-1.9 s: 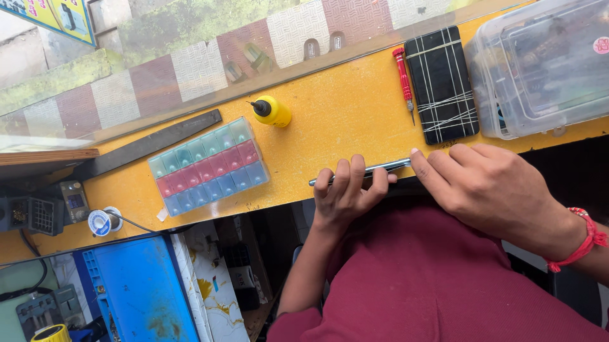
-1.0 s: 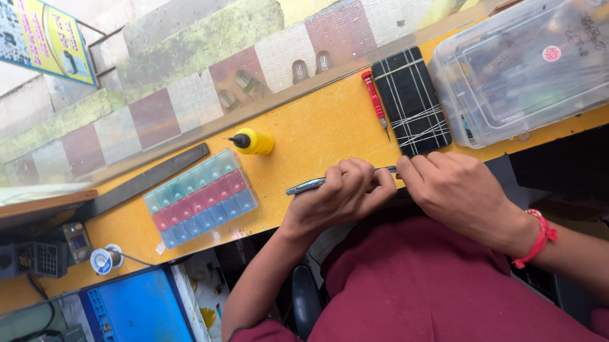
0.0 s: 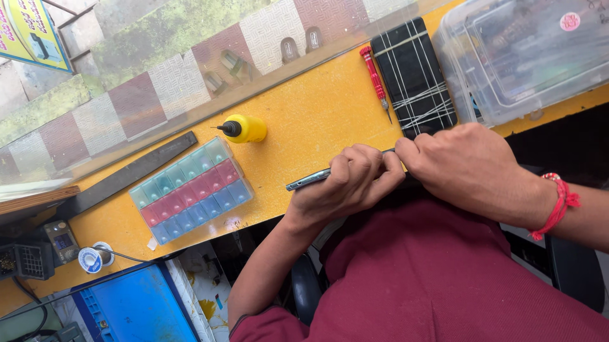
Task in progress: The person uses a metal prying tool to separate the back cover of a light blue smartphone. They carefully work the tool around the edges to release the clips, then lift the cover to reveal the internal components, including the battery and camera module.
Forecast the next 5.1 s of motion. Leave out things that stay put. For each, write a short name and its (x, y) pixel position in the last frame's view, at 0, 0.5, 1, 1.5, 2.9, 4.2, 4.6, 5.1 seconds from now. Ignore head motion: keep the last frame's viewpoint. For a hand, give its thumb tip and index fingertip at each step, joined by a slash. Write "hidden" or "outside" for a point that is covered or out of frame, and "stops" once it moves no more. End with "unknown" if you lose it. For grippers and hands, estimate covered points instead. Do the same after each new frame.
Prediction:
light blue smartphone body: (341, 170) (322, 171) (319, 169) (321, 166) (322, 169) (317, 169) (314, 173) (312, 174)
light blue phone back cover: hidden (322, 183) (320, 182) (322, 180) (322, 182) (318, 176) (315, 175) (312, 176)
flat metal prying tool: hidden (380, 166) (375, 160) (376, 158) (379, 157) (363, 145) hidden hidden
left hand: (374, 155)/(373, 157) (359, 165)/(337, 165) (351, 162)/(332, 160) (353, 158)/(334, 156) (353, 160)/(331, 160) (353, 148)/(323, 154) (340, 139)/(315, 155) (333, 136)/(312, 158)
right hand: (417, 159)/(422, 155) (399, 167)/(398, 166) (374, 162)/(390, 175) (380, 162)/(388, 168) (384, 163)/(390, 165) (371, 152)/(366, 146) (370, 164)/(361, 140) (368, 170)/(355, 140)

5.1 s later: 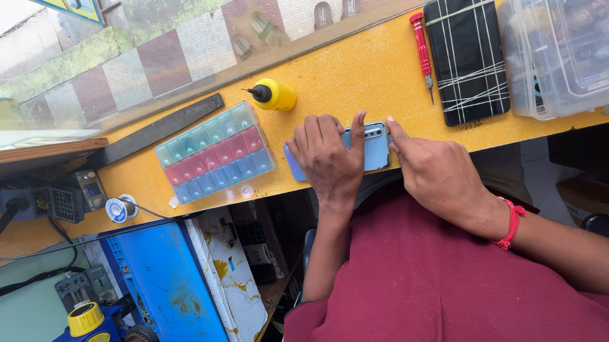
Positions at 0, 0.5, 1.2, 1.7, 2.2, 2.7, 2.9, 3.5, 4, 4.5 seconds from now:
light blue smartphone body: (338, 150) (338, 150) (338, 151) (348, 155) (349, 153) (355, 124) (355, 125) (353, 128) (354, 126) (357, 133)
light blue phone back cover: (338, 152) (338, 152) (337, 153) (348, 157) (349, 155) (355, 128) (355, 129) (353, 132) (354, 130) (357, 137)
flat metal prying tool: hidden hidden (387, 138) (396, 133) (394, 130) (407, 104) (409, 107) (413, 125) (415, 127) hidden
left hand: (365, 112)/(339, 134) (361, 112)/(338, 132) (382, 176)/(349, 131) (396, 166)/(355, 130) (395, 164)/(360, 126) (403, 137)/(372, 97) (406, 136)/(372, 99) (405, 138)/(372, 102) (408, 140)/(371, 99) (407, 148)/(379, 106)
right hand: (398, 152)/(388, 119) (393, 151)/(385, 120) (389, 143)/(394, 143) (396, 135)/(400, 140) (395, 133)/(401, 138) (410, 109)/(414, 109) (416, 114)/(425, 115) (417, 129)/(423, 131) (414, 124)/(415, 128) (411, 137)/(418, 143)

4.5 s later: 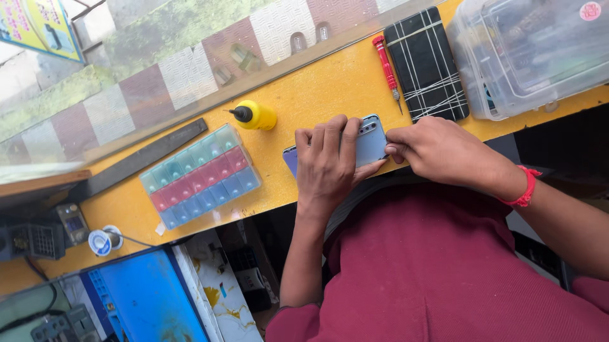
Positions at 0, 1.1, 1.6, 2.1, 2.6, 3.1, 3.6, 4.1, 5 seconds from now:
light blue smartphone body: (337, 146) (337, 130) (349, 137) (345, 144) (346, 157) (331, 162) (328, 151) (330, 137) (343, 121)
light blue phone back cover: (337, 150) (338, 135) (349, 142) (345, 149) (335, 162) (325, 174) (322, 165) (328, 146) (340, 132)
flat metal prying tool: hidden (389, 122) (392, 127) (396, 131) hidden hidden hidden (418, 141) (412, 135)
left hand: (384, 157)/(354, 119) (381, 127)/(328, 118) (396, 137)/(349, 114) (395, 142)/(348, 122) (397, 157)/(355, 160) (384, 141)/(355, 191) (378, 138)/(353, 167) (378, 131)/(357, 143) (381, 132)/(378, 133)
right hand: (386, 146)/(394, 151) (397, 132)/(403, 122) (402, 133)/(401, 117) (410, 131)/(405, 129) (406, 159)/(404, 148) (403, 170)/(399, 159) (397, 157)/(397, 149) (425, 143)/(422, 135) (426, 137)/(425, 131)

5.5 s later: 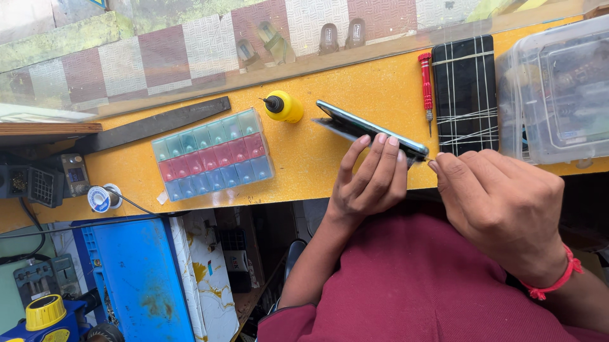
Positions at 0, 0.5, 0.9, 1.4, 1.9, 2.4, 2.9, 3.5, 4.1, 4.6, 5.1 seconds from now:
light blue smartphone body: (372, 129) (371, 129) (371, 145) (367, 143) (374, 131) (386, 125) (385, 126) (387, 125) (365, 133) (371, 134) (370, 131)
light blue phone back cover: (366, 141) (364, 151) (366, 166) (362, 171) (367, 172) (374, 174) (373, 175) (375, 172) (353, 177) stops
white phone battery with green tab: hidden (356, 128) (357, 128) (357, 128) (357, 129) (367, 126) (367, 128) (367, 126) (347, 136) (352, 137) (352, 137)
flat metal prying tool: (431, 161) (459, 152) (453, 163) (446, 165) (453, 155) (458, 127) (456, 119) (460, 114) (424, 136) (435, 127) (446, 116)
left hand: (402, 152)/(403, 159) (394, 155)/(396, 165) (388, 175)/(384, 182) (381, 180)/(377, 187) (384, 176)/(378, 188) (411, 180)/(415, 175) (410, 182)/(419, 173) (411, 184)/(424, 172) (394, 179)/(399, 165) (400, 177)/(405, 166) (401, 176)/(404, 164)
right hand: (438, 163)/(446, 160) (456, 148)/(464, 148) (449, 160)/(453, 152) (424, 166)/(435, 153) (429, 152)/(438, 144) (435, 137)/(440, 134) (434, 133)/(441, 130) (437, 130)/(445, 132) (407, 148)/(412, 146) (414, 143)/(421, 141) (416, 137)/(424, 136)

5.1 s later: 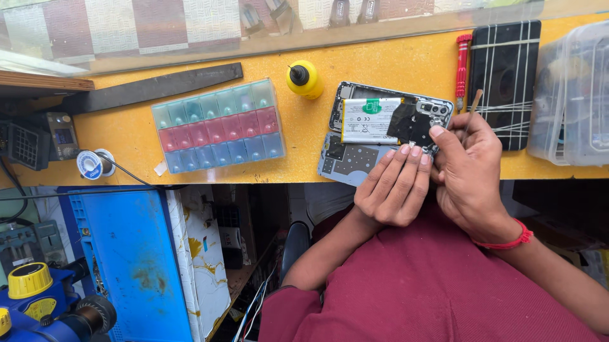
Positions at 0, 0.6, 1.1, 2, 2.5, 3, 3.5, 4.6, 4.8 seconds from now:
light blue smartphone body: (391, 116) (396, 104) (391, 108) (388, 104) (388, 104) (388, 104) (388, 104) (388, 104) (394, 103)
light blue phone back cover: (373, 164) (367, 175) (349, 160) (338, 156) (342, 160) (343, 155) (353, 154) stops
white phone battery with green tab: (371, 121) (360, 137) (344, 124) (343, 120) (339, 122) (331, 139) (304, 131) hidden hidden
flat metal prying tool: (474, 106) (472, 96) (467, 127) (438, 144) (393, 181) (395, 167) (394, 170) (502, 99) (485, 92)
left hand: (420, 166)/(425, 154) (413, 177)/(411, 175) (398, 168)/(398, 163) (372, 156)/(359, 116) (352, 136)/(356, 102) (340, 143)/(341, 130) (300, 130)/(296, 122) (384, 134)/(383, 92) (394, 129)/(402, 72)
right hand: (439, 126)/(447, 125) (438, 120)/(449, 119) (437, 128)/(443, 116) (408, 135)/(418, 133) (400, 171)/(376, 163) (404, 157)/(377, 148) (405, 162)/(379, 148) (499, 116)/(524, 79) (483, 120)/(503, 85)

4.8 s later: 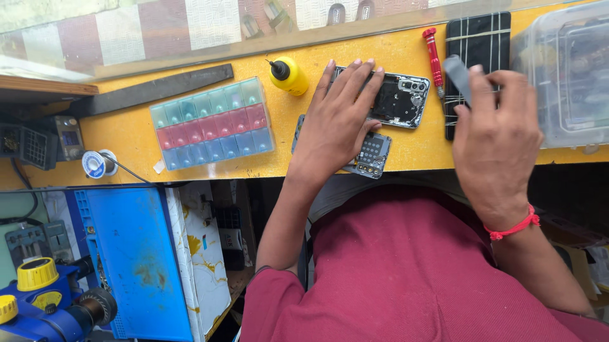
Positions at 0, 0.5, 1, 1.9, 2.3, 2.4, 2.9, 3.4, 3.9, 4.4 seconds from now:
light blue smartphone body: (377, 97) (374, 93) (388, 145) (402, 178) (393, 170) (385, 163) (364, 100) (384, 76) (391, 69) (383, 70)
flat metal prying tool: (462, 83) (457, 78) (450, 78) stops
red precision screwdriver: (436, 68) (436, 68) (436, 68) (436, 68) (436, 68) (436, 68) (436, 68) (431, 56) (473, 70) (469, 103)
left hand: (378, 122)/(381, 66) (357, 96)/(368, 80) (372, 157)/(367, 138) (379, 166)/(402, 141) (370, 159)/(391, 138) (381, 161)/(392, 135) (361, 115)/(348, 76) (385, 79)/(383, 36) (379, 80)/(398, 38) (376, 181)/(368, 129)
right hand: (462, 110)/(478, 75) (438, 107)/(453, 85) (388, 152)/(408, 123) (416, 144)/(427, 146) (406, 165)/(418, 154) (419, 138)/(430, 131) (439, 97)/(448, 84) (445, 85)/(447, 71) (475, 99)/(483, 92) (461, 104)/(462, 91)

